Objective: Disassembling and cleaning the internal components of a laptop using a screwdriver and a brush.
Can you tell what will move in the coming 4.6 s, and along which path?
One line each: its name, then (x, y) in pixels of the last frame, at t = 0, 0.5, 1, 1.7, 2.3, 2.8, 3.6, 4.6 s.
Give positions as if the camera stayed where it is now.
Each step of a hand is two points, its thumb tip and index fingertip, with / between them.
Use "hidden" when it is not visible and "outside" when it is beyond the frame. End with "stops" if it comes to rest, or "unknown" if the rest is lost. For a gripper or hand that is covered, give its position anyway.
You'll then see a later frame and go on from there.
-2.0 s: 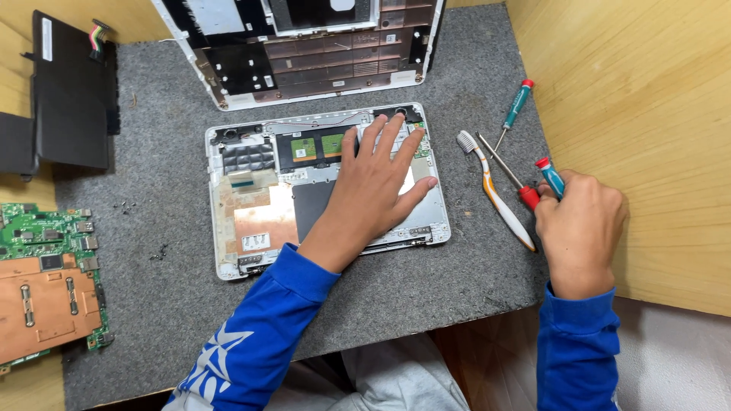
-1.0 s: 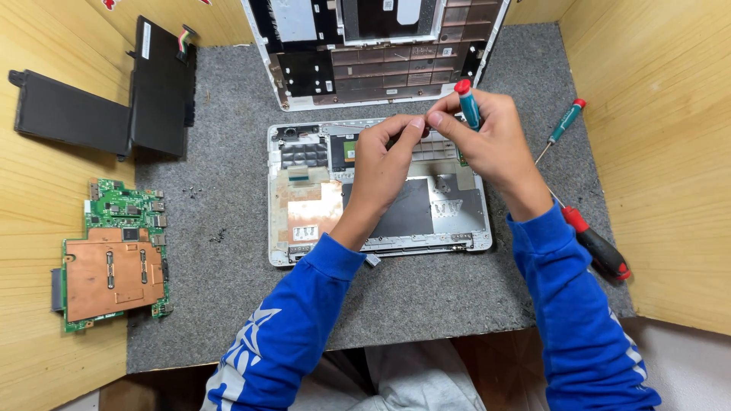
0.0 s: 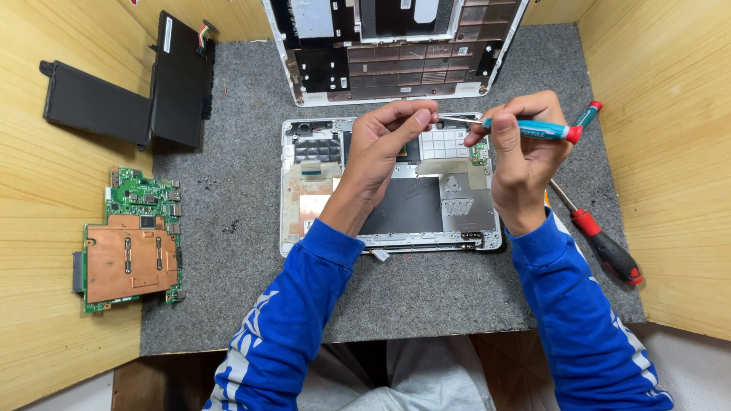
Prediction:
small teal screwdriver with red cap: (523, 128) (528, 127) (642, 82) (542, 66) stops
large red and black screwdriver: (585, 224) (585, 224) (585, 224) (585, 224) (613, 207) (653, 100) (575, 100) (571, 98)
left hand: (431, 110)/(436, 103) (434, 111)/(442, 105) (445, 124)/(444, 122) (458, 134)/(454, 132) (450, 133)/(449, 126) (418, 110)/(424, 113) (426, 109)/(429, 123) (427, 106)/(425, 125)
right hand: (502, 109)/(498, 119) (495, 113)/(504, 120) (617, 54)/(615, 73) (569, 117)/(575, 101) (608, 231)/(641, 213) outside (607, 70)/(659, 61) (603, 66)/(655, 57)

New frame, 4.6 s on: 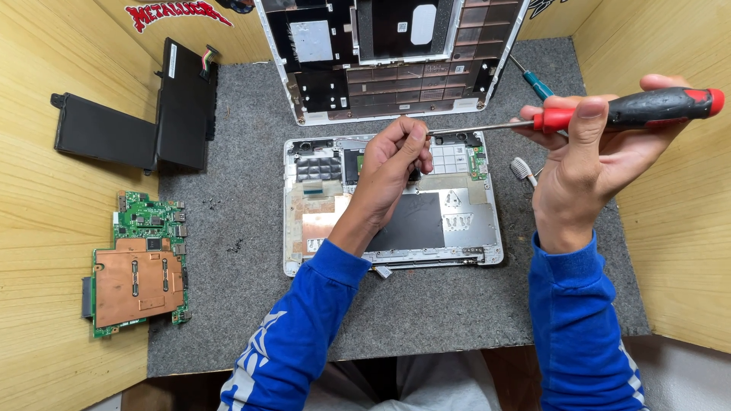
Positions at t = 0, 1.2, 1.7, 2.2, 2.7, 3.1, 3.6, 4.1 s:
large red and black screwdriver: (565, 120) (553, 127) (559, 122) (585, 116) (568, 115) (553, 116) stops
left hand: (425, 128)/(424, 146) (425, 134)/(428, 142) (402, 120)/(428, 127) (457, 185)/(471, 168) (458, 186)/(471, 169) (458, 185)/(470, 170) (496, 164)/(495, 160) (494, 166)/(497, 161)
right hand: (595, 91)/(646, 80) (591, 98)/(644, 89) (596, 95)/(648, 86) (576, 79)/(655, 41) (539, 88)/(603, 50) (530, 90)/(596, 53) (532, 104)/(533, 98) (506, 119)/(516, 94)

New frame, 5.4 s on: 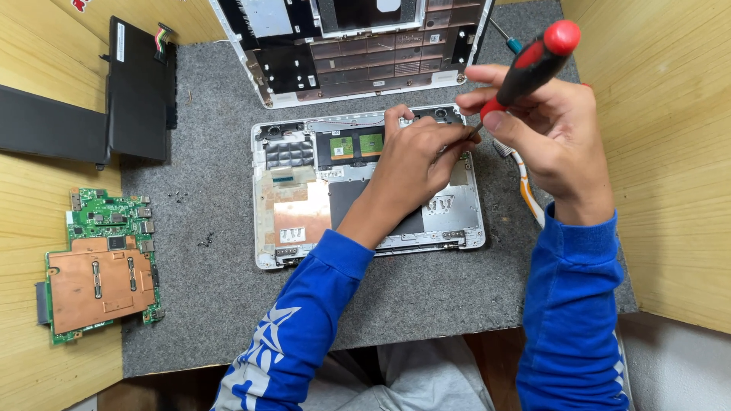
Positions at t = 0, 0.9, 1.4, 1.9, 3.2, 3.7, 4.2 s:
large red and black screwdriver: (506, 95) (699, 152) (679, 211) (569, 95) (548, 73) (538, 82) (532, 91)
left hand: (466, 146)/(478, 142) (454, 139)/(463, 131) (458, 145)/(460, 149) (450, 135)/(446, 119) (423, 118)/(427, 113) (423, 122)/(421, 122) (421, 122)/(419, 126)
right hand: (482, 114)/(472, 80) (671, 135)/(691, 133) (653, 193)/(665, 193) (547, 85)/(550, 82) (518, 68)/(521, 66) (508, 78)/(512, 75) (501, 85)/(505, 84)

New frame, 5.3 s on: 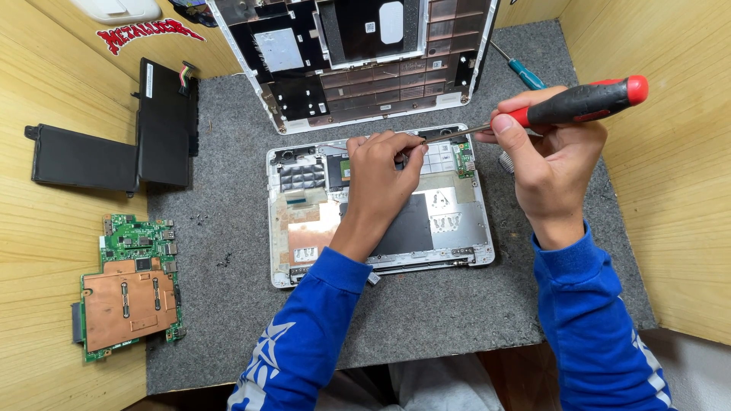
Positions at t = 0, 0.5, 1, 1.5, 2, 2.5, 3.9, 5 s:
large red and black screwdriver: (525, 116) (523, 114) (552, 104) (551, 99) (546, 102) (549, 103) (545, 101) (531, 99)
left hand: (425, 147)/(427, 147) (425, 151)/(424, 149) (439, 156)/(428, 131) (442, 167)/(451, 155) (443, 169)/(450, 154) (445, 159)/(443, 153) (448, 171)/(452, 152) (459, 161)/(460, 138)
right hand: (499, 113)/(501, 113) (495, 112)/(499, 112) (527, 100)/(529, 96) (527, 91)/(531, 96) (520, 95)/(525, 98) (525, 98)/(526, 104) (521, 92)/(530, 84) (498, 92)/(517, 95)

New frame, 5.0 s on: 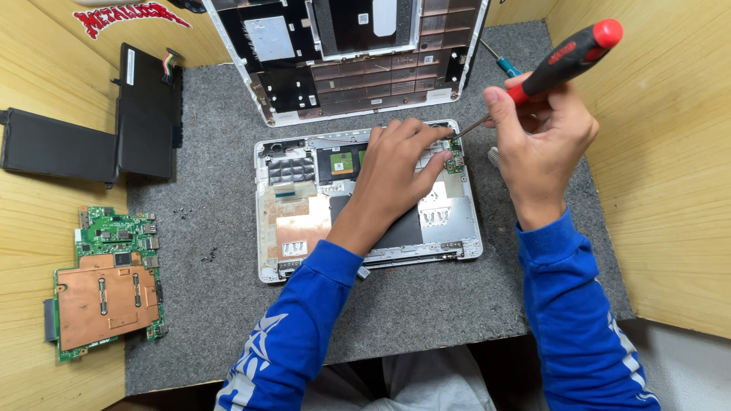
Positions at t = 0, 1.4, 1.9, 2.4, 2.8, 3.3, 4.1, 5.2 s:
large red and black screwdriver: (522, 92) (496, 79) (494, 81) (509, 82) (499, 87) (501, 89) (516, 89) (511, 67)
left hand: (450, 154)/(451, 132) (471, 124)/(485, 116) (472, 124)/(486, 113) (484, 136)/(479, 122) (466, 128)/(479, 122) (477, 132)/(485, 110) (485, 138)/(481, 130) (484, 128)/(478, 111)
right hand: (491, 85)/(508, 88) (488, 92)/(500, 39) (487, 91)/(484, 62) (474, 97)/(496, 78) (469, 104)/(489, 76) (467, 101)/(513, 82) (470, 91)/(521, 85) (478, 70)/(531, 66)

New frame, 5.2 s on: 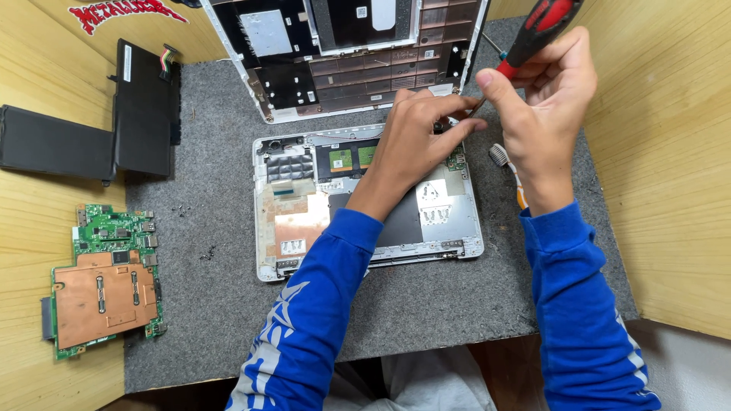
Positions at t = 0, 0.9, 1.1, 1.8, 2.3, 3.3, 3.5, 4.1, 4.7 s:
large red and black screwdriver: (512, 64) (497, 69) (502, 67) (445, 86) (447, 96) (442, 93) (443, 94) (464, 112) (439, 118)
white and orange toothbrush: (521, 196) hidden hidden (501, 212) (470, 194) (484, 238) (496, 239) (505, 178) hidden
left hand: (484, 127)/(479, 109) (479, 120)/(471, 126) (479, 119)/(482, 113) (417, 122)/(427, 136) (417, 126)/(425, 142) (414, 127)/(417, 142) (413, 127)/(419, 142) (419, 154)/(426, 156) (251, 127)/(259, 131)
right hand: (479, 67)/(533, 63) (462, 87)/(489, 81) (468, 78)/(510, 83) (509, 241)/(525, 246) (482, 220)/(491, 223) (491, 268)/(508, 276) (490, 275)/(507, 284) (508, 196)/(542, 174) (441, 85)/(432, 110)

